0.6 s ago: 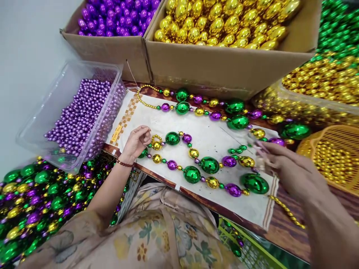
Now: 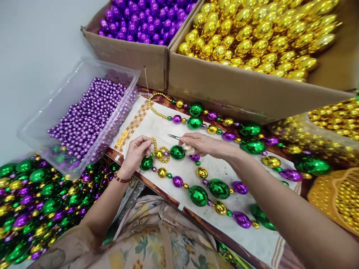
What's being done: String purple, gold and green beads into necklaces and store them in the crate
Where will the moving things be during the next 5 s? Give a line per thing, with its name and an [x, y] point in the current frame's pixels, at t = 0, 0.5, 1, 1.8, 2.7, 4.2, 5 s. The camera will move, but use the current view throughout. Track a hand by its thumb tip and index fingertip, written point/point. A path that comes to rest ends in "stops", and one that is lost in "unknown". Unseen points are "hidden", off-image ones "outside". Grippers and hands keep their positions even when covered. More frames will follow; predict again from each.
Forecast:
purple, gold and green bead necklace: [205, 183] [198, 180] [197, 179] [197, 180] [208, 188] [210, 190] [208, 191]
pink thread snips: [181, 140] [165, 140] [159, 131] [160, 128] [234, 161] [312, 230] [312, 230]
left hand: [154, 140]/[152, 144] [149, 140]/[147, 144] [149, 141]/[148, 145] [150, 141]/[149, 146] [187, 152]/[183, 156] [211, 160]/[204, 160] [205, 166]/[197, 160]
right hand: [175, 139]/[180, 147] [162, 139]/[167, 147] [157, 127]/[161, 138] [156, 129]/[161, 133] [232, 161]/[231, 158] [210, 146]/[205, 149] [204, 137]/[202, 141]

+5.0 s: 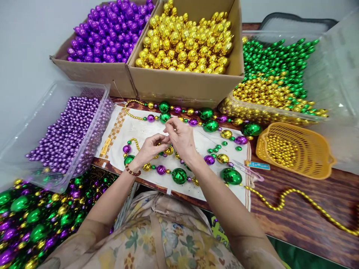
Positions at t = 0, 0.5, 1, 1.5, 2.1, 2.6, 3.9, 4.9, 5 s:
left hand: [172, 146]/[167, 144] [167, 136]/[162, 139] [167, 137]/[161, 137] [168, 140]/[163, 139] [165, 141]/[162, 137] [163, 136]/[159, 134] [163, 133]/[158, 133] [162, 137]/[162, 142] [162, 137]/[163, 141]
right hand: [166, 124]/[166, 128] [178, 120]/[180, 125] [171, 155]/[171, 159] [170, 143]/[170, 145] [164, 132]/[164, 135] [162, 136]/[161, 134] [163, 142]/[162, 146] [163, 141]/[159, 141] [163, 140]/[159, 140]

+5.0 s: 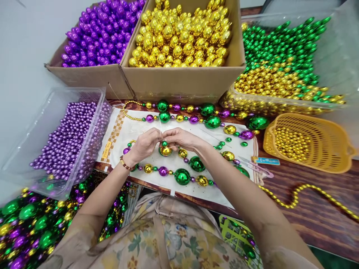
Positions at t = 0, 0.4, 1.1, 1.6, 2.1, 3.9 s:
purple, gold and green bead necklace: [182, 164] [182, 163] [180, 164] [166, 175] hidden hidden
left hand: [161, 138]/[162, 142] [158, 137]/[160, 139] [151, 128]/[147, 130] [139, 95]/[139, 100] unknown
right hand: [163, 141]/[159, 141] [163, 137]/[163, 137] [174, 148]/[173, 153] [187, 104]/[177, 116] unknown

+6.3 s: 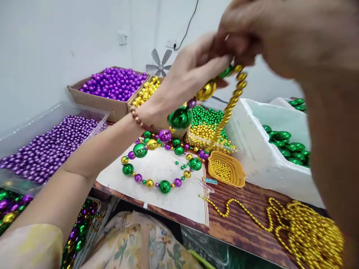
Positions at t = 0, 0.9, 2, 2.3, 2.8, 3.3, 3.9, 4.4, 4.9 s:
purple, gold and green bead necklace: [177, 138] [156, 160] [155, 168] [154, 170] [154, 170] stops
left hand: [222, 51]/[225, 72] [159, 136]/[152, 139] [152, 159]/[148, 162] [151, 164]/[150, 167] [148, 157]/[145, 158] [152, 161]/[148, 161] [146, 160]/[143, 158] [145, 157]/[142, 157] [144, 154]/[142, 155]
right hand: outside/[216, 28] [170, 133]/[167, 138] [162, 163]/[156, 167] [150, 159]/[148, 163] [153, 160]/[153, 163] [150, 153]/[148, 156] [148, 168]/[145, 172] [144, 158]/[141, 159] [143, 155]/[141, 157]

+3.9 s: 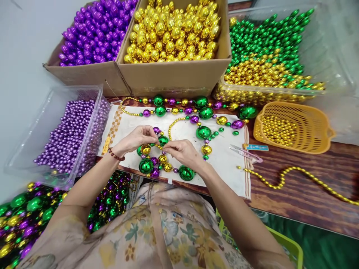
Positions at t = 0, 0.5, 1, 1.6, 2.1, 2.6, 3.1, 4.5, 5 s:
left hand: [159, 141]/[155, 138] [157, 138]/[153, 139] [155, 134]/[153, 136] [149, 129]/[142, 132] [159, 138]/[153, 137] [159, 140]/[155, 140] [155, 142]/[149, 140] [149, 130]/[142, 133] [156, 137]/[150, 137]
right hand: [165, 149]/[162, 154] [157, 139]/[154, 140] [154, 135]/[153, 139] [182, 150]/[182, 153] [173, 143]/[175, 146] [154, 123]/[151, 122] [160, 147]/[157, 151] [167, 139]/[169, 139] [156, 119]/[158, 120]

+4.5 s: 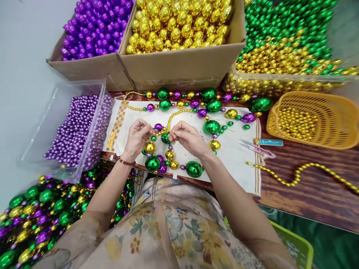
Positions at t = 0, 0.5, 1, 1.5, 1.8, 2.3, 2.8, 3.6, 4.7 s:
pink thread snips: [259, 149] [259, 149] [256, 149] [264, 139] [181, 137] [163, 132] [161, 133] [240, 149] [246, 155]
blue lighter: [270, 142] [270, 142] [270, 142] [270, 142] [270, 142] [270, 142] [270, 142] [270, 142] [262, 141]
left hand: [154, 125]/[147, 128] [161, 132]/[154, 132] [160, 124]/[154, 121] [153, 123]/[149, 122] [151, 123]/[149, 122] [152, 123]/[149, 121] [155, 123]/[152, 120] [151, 127]/[148, 126] unknown
right hand: [173, 133]/[175, 133] [160, 113]/[162, 114] [263, 153]/[264, 152] [260, 145]/[260, 136] [176, 136]/[171, 135] [165, 135]/[162, 135] [164, 136]/[160, 135] [241, 152]/[241, 149] [267, 146]/[256, 140]

